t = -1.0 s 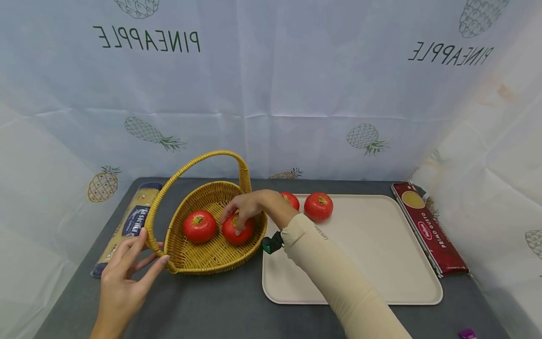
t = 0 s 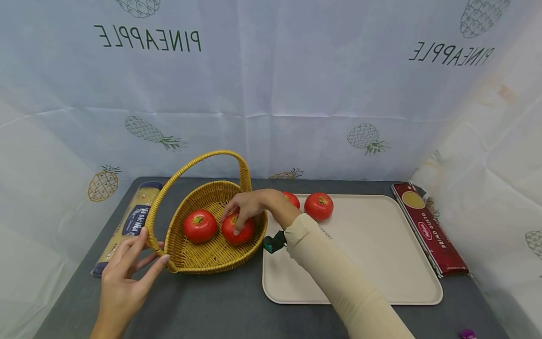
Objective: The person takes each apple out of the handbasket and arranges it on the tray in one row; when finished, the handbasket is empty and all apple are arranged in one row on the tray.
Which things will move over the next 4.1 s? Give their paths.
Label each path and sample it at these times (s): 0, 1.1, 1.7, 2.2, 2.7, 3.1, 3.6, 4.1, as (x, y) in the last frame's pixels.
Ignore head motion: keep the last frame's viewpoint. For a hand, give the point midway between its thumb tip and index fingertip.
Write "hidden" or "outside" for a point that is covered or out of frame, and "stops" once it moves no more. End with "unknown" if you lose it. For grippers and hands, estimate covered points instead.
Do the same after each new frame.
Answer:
red apple: (238, 229) (241, 218) (263, 210) (292, 199) (321, 191) (343, 189) (353, 196) (355, 202)
right hand: (225, 230) (228, 218) (254, 210) (284, 198) (314, 190) (339, 187) (350, 193) (353, 199)

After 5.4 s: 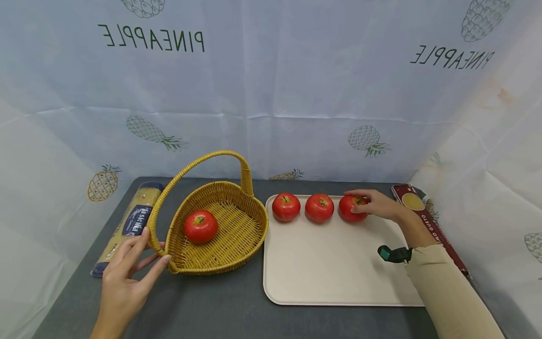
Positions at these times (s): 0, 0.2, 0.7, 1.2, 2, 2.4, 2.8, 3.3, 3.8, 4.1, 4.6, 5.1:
right hand: (350, 204) (350, 204) (350, 203) (350, 198) (326, 190) (302, 194) (280, 202) (254, 216) (230, 224) (217, 223) (201, 218) (193, 214)

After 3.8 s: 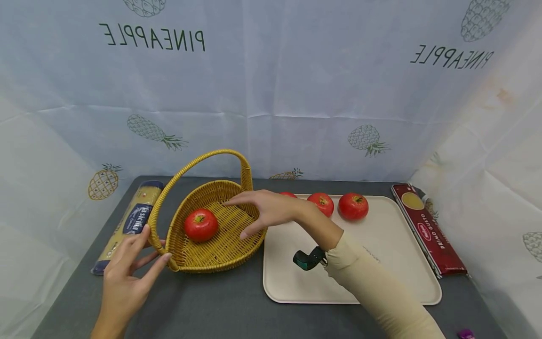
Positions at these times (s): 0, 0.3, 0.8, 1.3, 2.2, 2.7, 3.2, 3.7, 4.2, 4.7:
red apple: (201, 225) (201, 225) (201, 225) (201, 225) (201, 225) (202, 226) (208, 231) (215, 234) stops
right hand: (230, 222) (217, 221) (202, 216) (193, 213) (186, 224) (188, 231) (195, 236) (202, 238) stops

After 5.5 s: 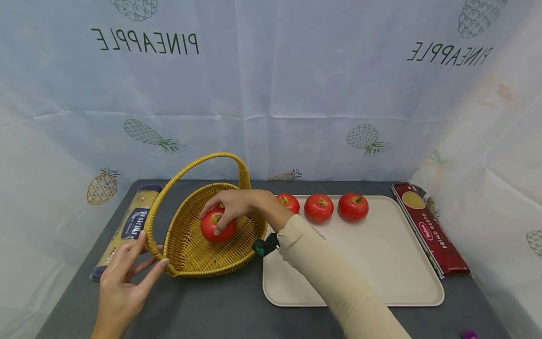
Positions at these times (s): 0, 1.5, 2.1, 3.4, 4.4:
red apple: (218, 225) (263, 206) (302, 192) (387, 190) (388, 212)
right hand: (205, 228) (253, 207) (294, 192) (385, 188) (385, 206)

